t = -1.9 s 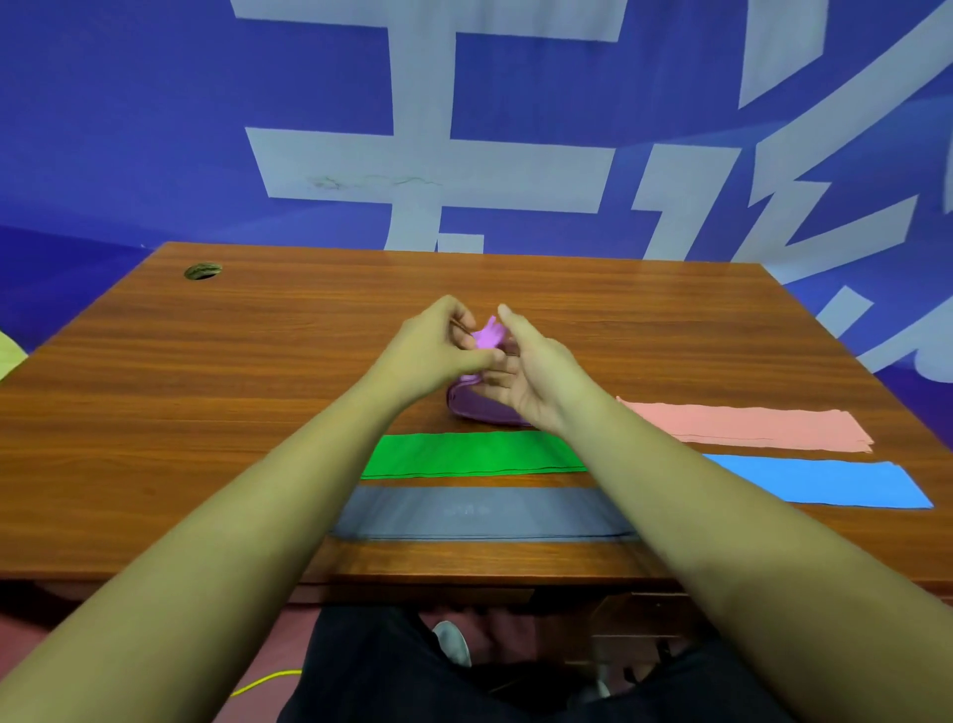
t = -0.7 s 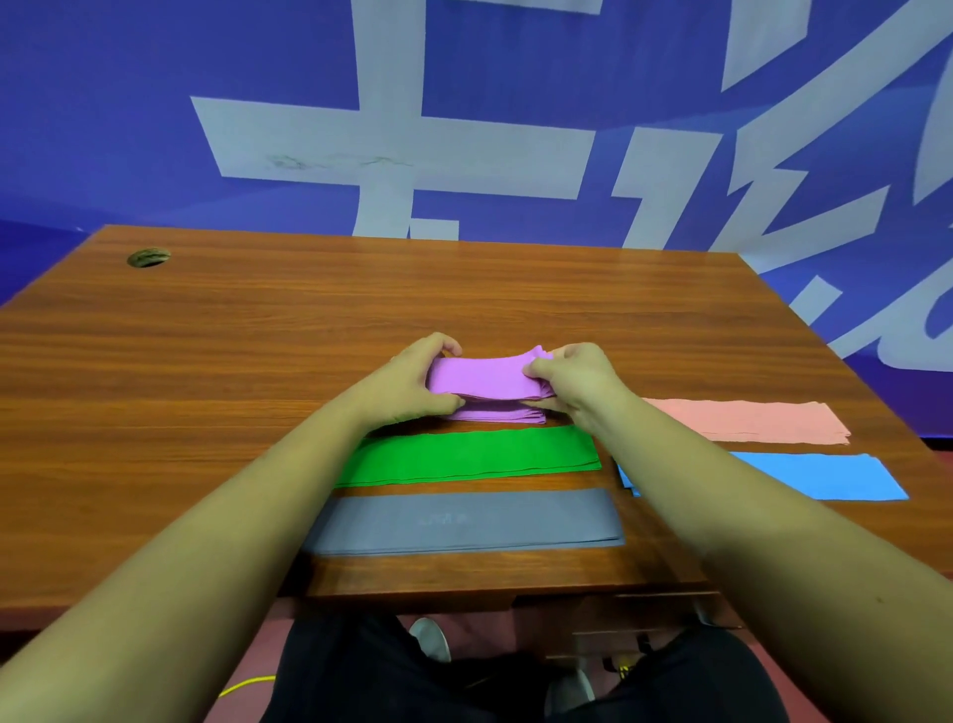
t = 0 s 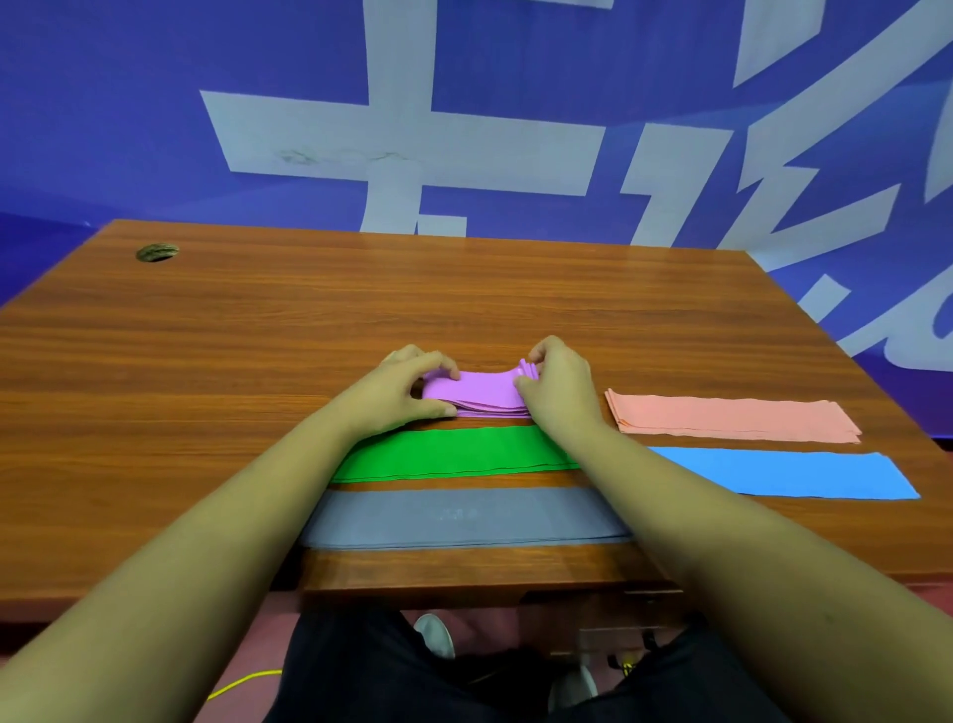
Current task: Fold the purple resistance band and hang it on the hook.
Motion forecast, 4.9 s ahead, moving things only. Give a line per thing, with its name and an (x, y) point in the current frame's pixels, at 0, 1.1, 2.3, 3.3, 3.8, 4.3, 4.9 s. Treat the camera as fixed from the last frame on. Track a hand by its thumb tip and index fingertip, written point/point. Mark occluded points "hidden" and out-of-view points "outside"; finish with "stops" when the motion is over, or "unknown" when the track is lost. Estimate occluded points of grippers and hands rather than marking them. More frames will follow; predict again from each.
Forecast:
green resistance bands: (459, 453) (459, 453) (436, 465) (541, 436) (496, 449) (495, 452) (503, 464)
left hand: (456, 412)/(458, 380) (349, 417)/(347, 406) (454, 415)/(429, 412) (486, 458)/(488, 404) (452, 465)/(456, 426) (455, 461)/(453, 442) (340, 482)/(339, 477)
right hand: (526, 378)/(529, 361) (454, 441)/(442, 432) (450, 383)/(438, 413) (570, 404)/(575, 394) (546, 437)/(553, 435) (550, 436)/(543, 435) (452, 525)/(447, 506)

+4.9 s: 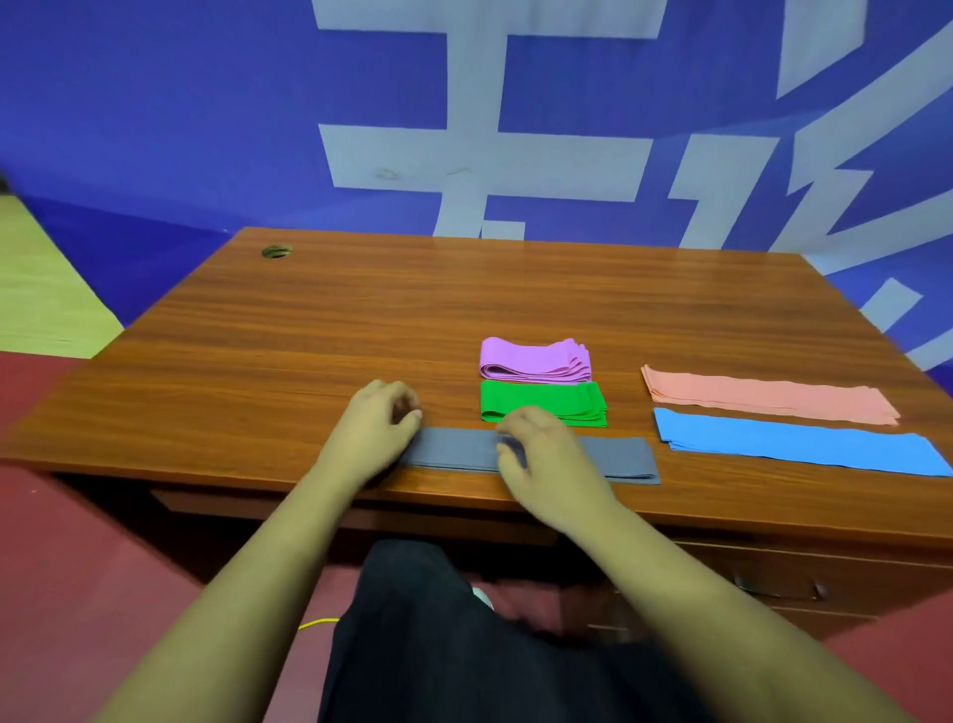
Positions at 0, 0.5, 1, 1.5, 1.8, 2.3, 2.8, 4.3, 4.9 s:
gray resistance bands: (494, 452) (479, 455) (482, 450) (545, 435) (546, 436) (551, 438) (537, 450) stops
left hand: (415, 416)/(414, 413) (412, 447)/(384, 453) (415, 416)/(402, 413) (545, 464)/(520, 426) (538, 479)/(530, 404) (517, 455)/(517, 408) (502, 467)/(503, 427) (665, 401)/(657, 395) (676, 418)/(671, 416)
right hand: (501, 449)/(498, 440) (486, 479)/(483, 447) (481, 471)/(481, 443) (540, 409)/(532, 413) (555, 429)/(551, 417) (578, 423)/(583, 419) (582, 431)/(592, 413) (750, 455)/(739, 440) (755, 451)/(738, 437)

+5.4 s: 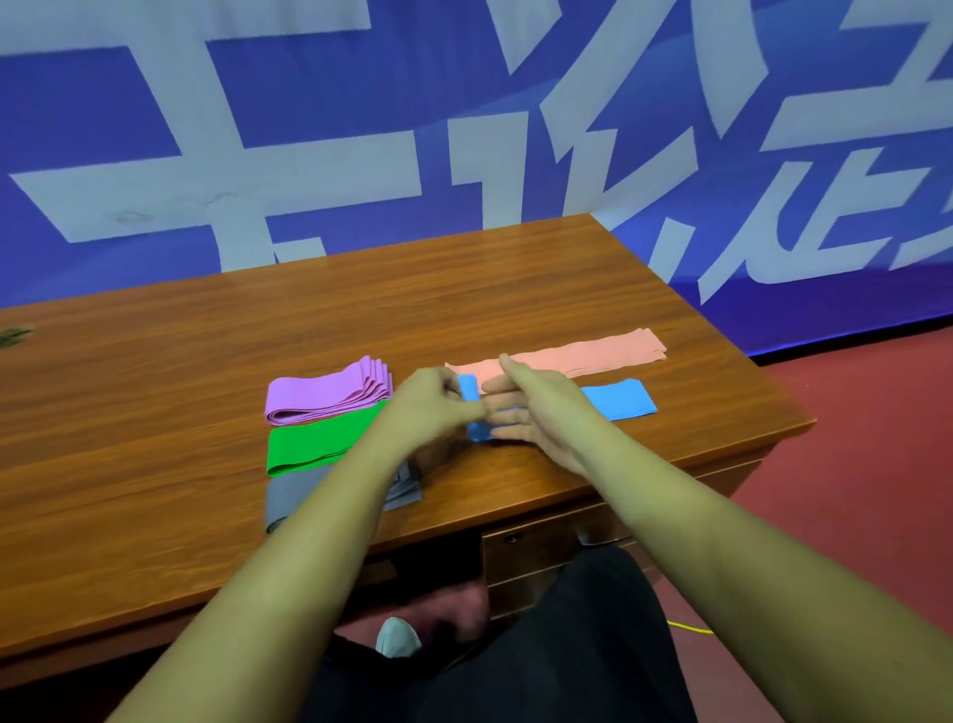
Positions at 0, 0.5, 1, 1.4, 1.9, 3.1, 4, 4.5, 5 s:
blue resistance bands: (596, 402) (519, 391) (541, 389) (553, 404) (552, 412) (538, 406) stops
salmon pink resistance bands: (563, 359) (563, 359) (563, 359) (563, 359) (563, 359) (563, 359) (521, 359) (547, 337) (536, 339)
left hand: (484, 411)/(470, 404) (520, 433)/(504, 367) (545, 419)/(522, 372) (516, 437)/(513, 387) (509, 435)/(519, 405) (445, 364)/(438, 358) (488, 340)/(474, 319) (558, 356)/(533, 308) (517, 366)/(510, 330)
right hand: (496, 361)/(482, 387) (511, 380)/(503, 372) (530, 363)/(523, 354) (580, 387)/(591, 375) (598, 407)/(602, 401) (535, 360)/(529, 348) (520, 318)/(512, 336) (544, 324)/(542, 324) (543, 309)/(546, 310)

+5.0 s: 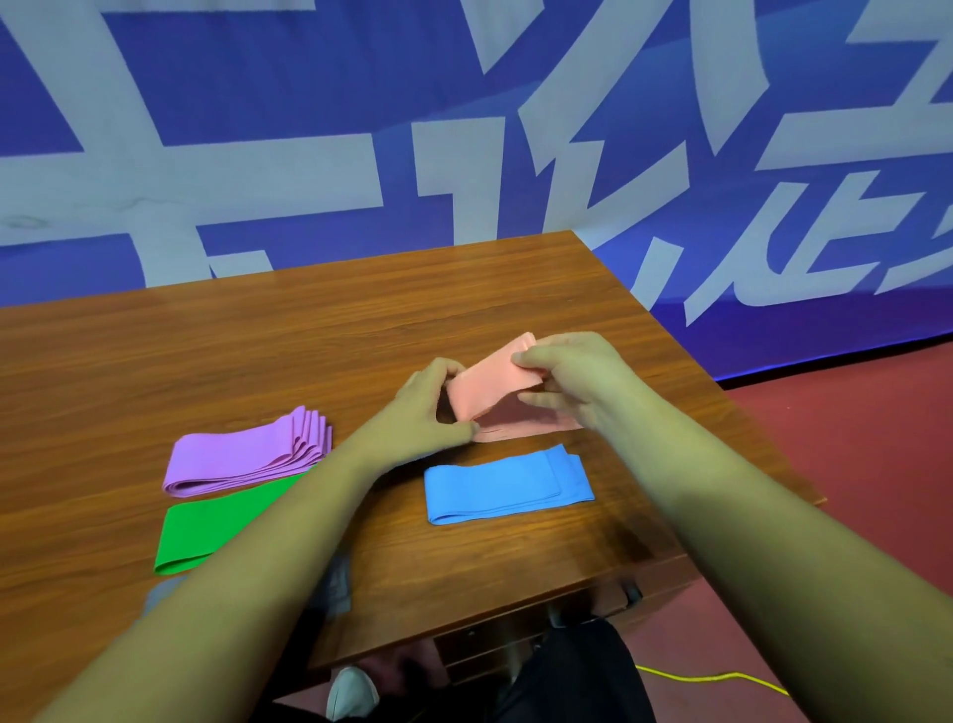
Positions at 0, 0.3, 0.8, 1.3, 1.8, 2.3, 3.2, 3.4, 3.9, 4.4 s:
purple resistance bands: (247, 453) (247, 453) (247, 453) (247, 453) (247, 453) (242, 464) (83, 290) outside outside outside
salmon pink resistance bands: (503, 392) (495, 401) (514, 403) (509, 415) (520, 404) stops
left hand: (478, 429)/(473, 381) (464, 433)/(458, 384) (470, 433)/(477, 395) (472, 433)/(474, 397) (173, 463)/(178, 450) (178, 466)/(197, 440) (28, 272)/(19, 246) outside outside outside
right hand: (512, 360)/(516, 359) (510, 377)/(516, 374) (554, 383)/(562, 391) (561, 384)/(569, 367) (331, 430)/(332, 420) (203, 446)/(210, 425) (73, 261)/(49, 232) outside outside outside

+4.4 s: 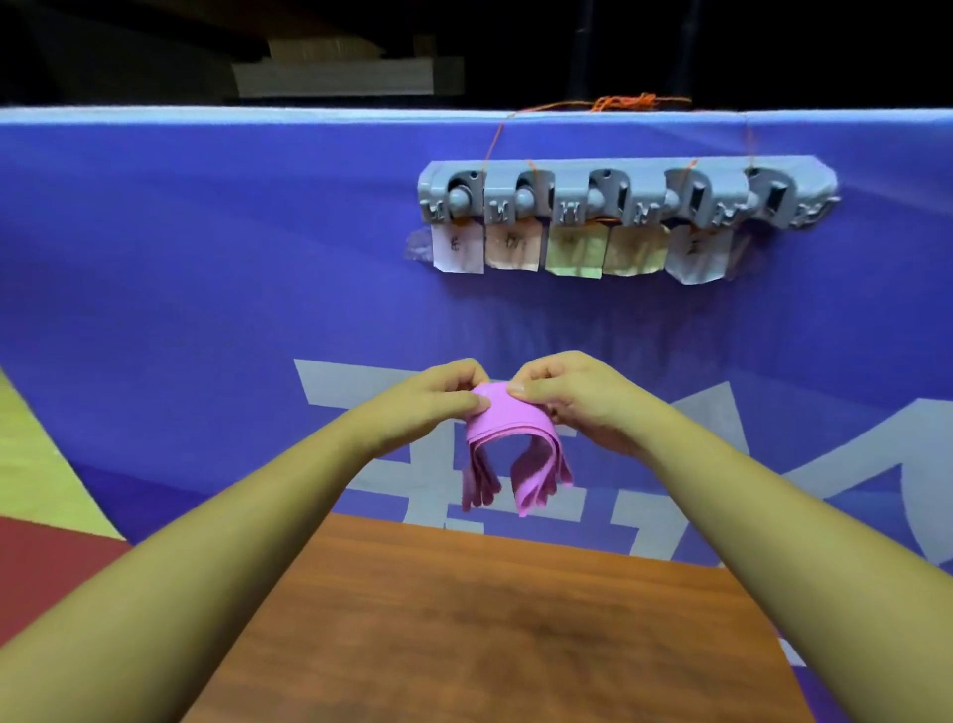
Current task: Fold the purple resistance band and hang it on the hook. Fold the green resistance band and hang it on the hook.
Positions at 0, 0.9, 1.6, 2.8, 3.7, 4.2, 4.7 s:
purple resistance bands: (511, 425) (415, 218) (416, 212) (431, 255) hidden hidden hidden
left hand: (492, 404)/(485, 403) (399, 234)/(396, 199) (405, 201)/(408, 192) (406, 221)/(416, 202) (371, 709)/(375, 714) outside outside
right hand: (511, 393)/(516, 407) (441, 225)/(431, 212) (444, 208)/(438, 189) (423, 227)/(429, 208) outside/(452, 709) outside outside

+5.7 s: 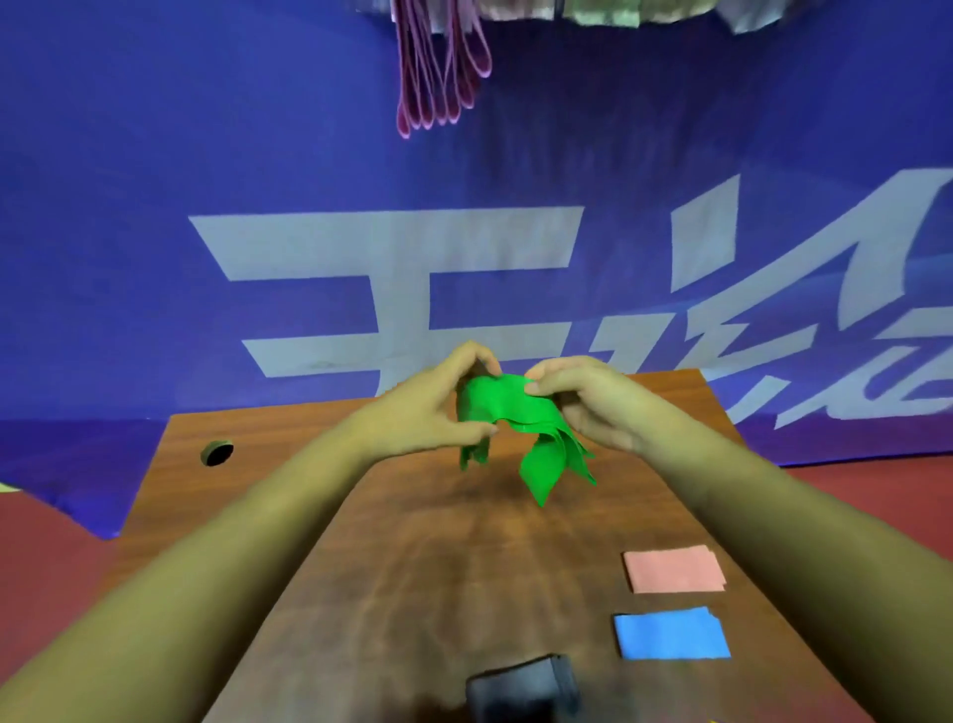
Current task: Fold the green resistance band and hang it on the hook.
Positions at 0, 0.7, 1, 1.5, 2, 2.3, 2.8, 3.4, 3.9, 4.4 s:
green resistance bands: (517, 413) (669, 243) (740, 150) outside outside outside outside outside outside outside
left hand: (493, 432)/(494, 378) (636, 224)/(617, 198) (675, 187)/(668, 155) (773, 19)/outside outside outside outside outside outside outside
right hand: (525, 397)/(521, 392) (634, 257)/(614, 187) (686, 209)/(684, 105) outside outside outside outside outside outside outside

